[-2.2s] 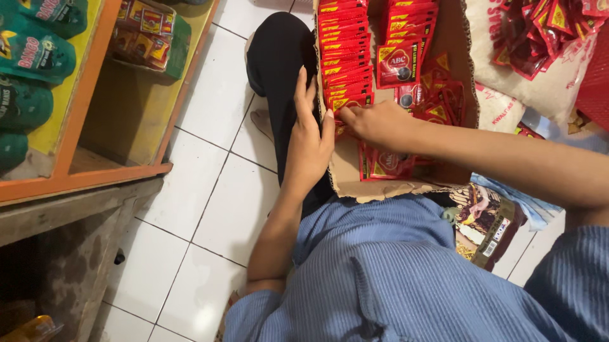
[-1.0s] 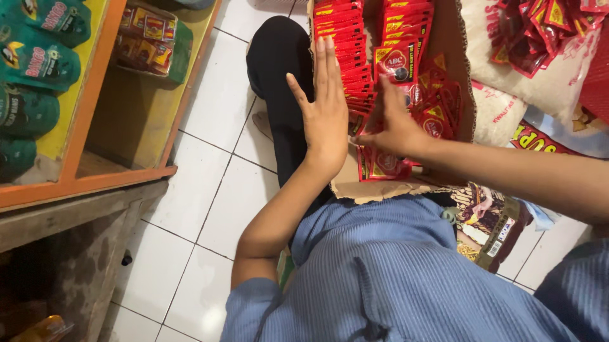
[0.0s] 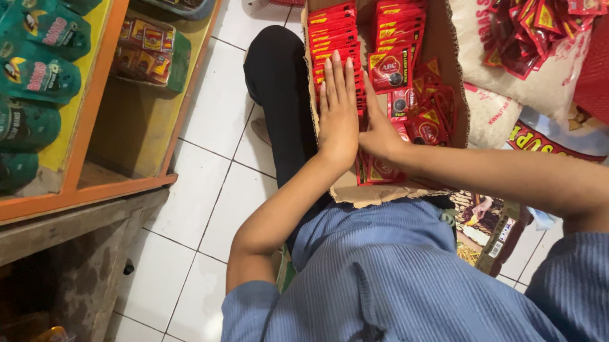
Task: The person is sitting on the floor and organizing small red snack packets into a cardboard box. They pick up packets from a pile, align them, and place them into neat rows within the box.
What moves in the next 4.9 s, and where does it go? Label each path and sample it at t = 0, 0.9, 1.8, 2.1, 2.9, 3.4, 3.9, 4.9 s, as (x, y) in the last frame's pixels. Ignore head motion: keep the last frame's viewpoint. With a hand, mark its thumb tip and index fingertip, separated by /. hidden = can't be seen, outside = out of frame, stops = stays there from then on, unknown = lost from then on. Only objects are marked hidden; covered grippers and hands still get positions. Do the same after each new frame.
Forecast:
stack of red ABC sachets: (382, 168) (382, 168) (380, 165) (393, 153) (401, 115) (393, 107) (393, 109) (428, 167)
left hand: (341, 98)/(347, 56) (342, 102)/(338, 63) (338, 110)/(339, 73) (356, 103)/(359, 73) (373, 115)/(384, 104) (367, 114)/(366, 98) (374, 121)/(370, 96) (377, 144)/(385, 126)
right hand: (349, 135)/(365, 68) (391, 102)/(384, 88) (389, 166)/(364, 149) (399, 153)/(394, 136) (427, 113)/(433, 96) (447, 107)/(451, 101) (415, 117)/(419, 90) (498, 192)/(480, 195)

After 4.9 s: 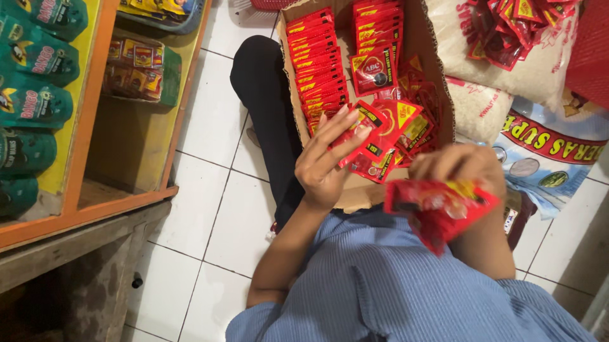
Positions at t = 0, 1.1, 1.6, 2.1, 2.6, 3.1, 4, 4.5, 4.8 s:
stack of red ABC sachets: (404, 171) (373, 118) (376, 113) (408, 95) (379, 99) (359, 126) (324, 132) (331, 143) (333, 143)
left hand: (359, 150)/(364, 132) (343, 126)/(350, 118) (341, 120)/(344, 109) (337, 121)/(337, 97) (340, 121)/(357, 104) (328, 103)/(364, 107) (298, 103)/(316, 116) (314, 106)/(333, 114) (317, 106)/(336, 108)
right hand: (478, 190)/(460, 195) (414, 116)/(424, 102) (416, 114)/(426, 89) (454, 92)/(465, 75) (397, 94)/(408, 77) (372, 137)/(376, 107) (389, 142)/(383, 122) (382, 167)/(359, 157) (381, 179)/(362, 157)

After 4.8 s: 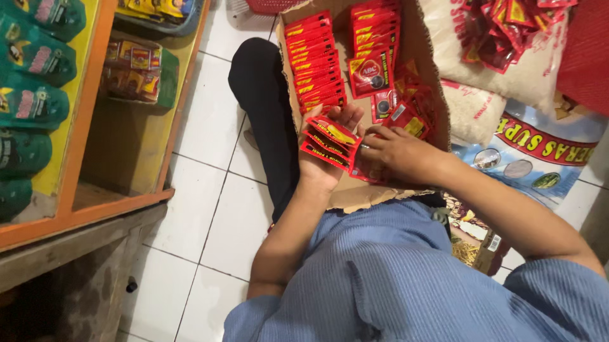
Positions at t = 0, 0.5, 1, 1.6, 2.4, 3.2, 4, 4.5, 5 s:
red ABC sachet: (366, 165) (369, 167) (416, 113) (401, 105) hidden hidden hidden hidden hidden
red ABC sachet: hidden hidden hidden (378, 160) (372, 158) (384, 119) (329, 129) hidden hidden
red ABC sachet: hidden hidden hidden hidden hidden hidden (386, 130) (380, 93) (327, 136)
left hand: (315, 106)/(334, 108) (313, 103)/(333, 104) (301, 106)/(322, 101) (314, 108)/(344, 97) (306, 106)/(329, 110) (302, 112)/(331, 104) (311, 106)/(335, 102) (317, 104)/(346, 96) (311, 106)/(330, 108)
right hand: (378, 178)/(359, 156) (376, 178)/(358, 161) (410, 120)/(394, 110) (400, 123)/(400, 91) (383, 154)/(361, 137) (399, 123)/(405, 104) (392, 132)/(382, 111) (389, 89)/(383, 71) (345, 165)/(321, 127)

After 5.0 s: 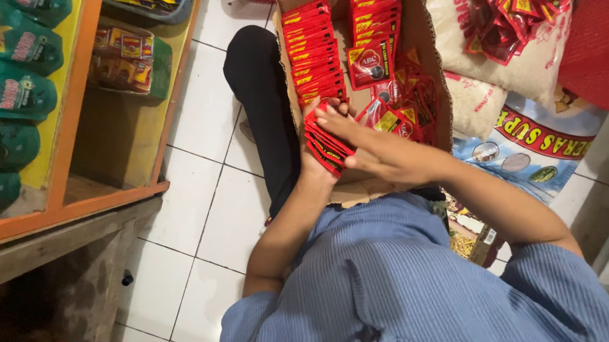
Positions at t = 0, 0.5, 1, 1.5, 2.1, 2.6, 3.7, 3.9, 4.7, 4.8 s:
stack of red ABC sachets: (328, 144) (327, 141) (327, 139) (330, 140) (337, 136) (350, 121) (364, 118) (365, 105) (329, 130) (326, 126)
red ABC sachet: (381, 118) (379, 129) (387, 92) (382, 94) hidden hidden hidden hidden hidden hidden
left hand: (312, 97)/(332, 99) (314, 100)/(331, 106) (308, 102)/(327, 103) (310, 101)/(338, 95) (308, 106)/(332, 101) (318, 104)/(344, 99) (328, 102)/(348, 89) (321, 108)/(350, 89) (316, 152)/(296, 92) (320, 157)/(299, 92)
right hand: (347, 159)/(322, 119) (394, 136)/(368, 112) (401, 100)/(386, 88) (386, 99)/(378, 77) (337, 184)/(338, 102) (350, 159)/(360, 88) (359, 146)/(375, 105) (359, 134)/(363, 88) (349, 149)/(339, 126) (346, 145)/(342, 123)

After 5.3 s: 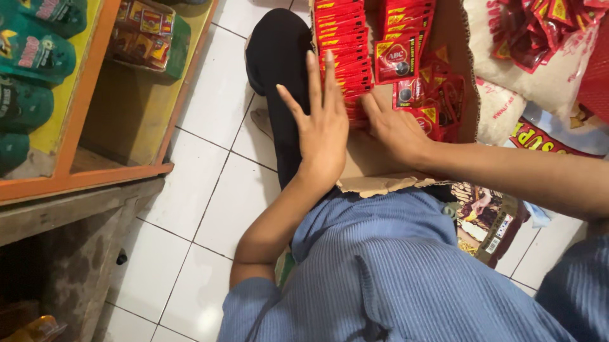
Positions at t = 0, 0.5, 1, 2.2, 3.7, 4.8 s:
stack of red ABC sachets: (356, 110) (371, 118) (384, 103) (400, 105) stops
left hand: (328, 110)/(328, 73) (348, 109)/(353, 68) (346, 81)/(345, 42) (349, 96)/(351, 54) (348, 95)/(353, 51) (351, 98)/(357, 53)
right hand: (363, 137)/(366, 108) (354, 140)/(378, 80) (367, 121)/(377, 62) (355, 131)/(374, 67) (355, 129)/(374, 66) (438, 114)/(427, 90)

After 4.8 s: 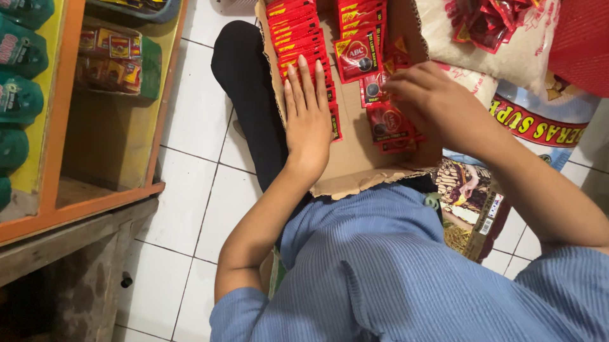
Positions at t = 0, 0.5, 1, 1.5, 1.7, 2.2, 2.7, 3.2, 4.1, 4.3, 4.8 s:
small bunch of red ABC sachets: (389, 121) (377, 126) (378, 114) (362, 111) (360, 113) (370, 109) (368, 135) (375, 112) (333, 135) (326, 141) (333, 136)
left hand: (317, 103)/(315, 60) (317, 110)/(320, 66) (319, 110)/(322, 61) (316, 98)/(356, 99) (326, 112)/(339, 100) (337, 120)/(346, 100) (335, 111)/(347, 106) (317, 105)/(347, 92) (306, 125)/(302, 110) (299, 127)/(287, 104) (312, 99)/(310, 61)
right hand: (398, 111)/(384, 89) (387, 119)/(391, 107) (397, 122)/(380, 96) (379, 111)/(378, 81) (371, 112)/(373, 81) (390, 105)/(398, 92) (394, 134)/(399, 121) (380, 102)/(383, 97) (357, 132)/(351, 123) (340, 147)/(334, 140) (325, 138)/(322, 127)

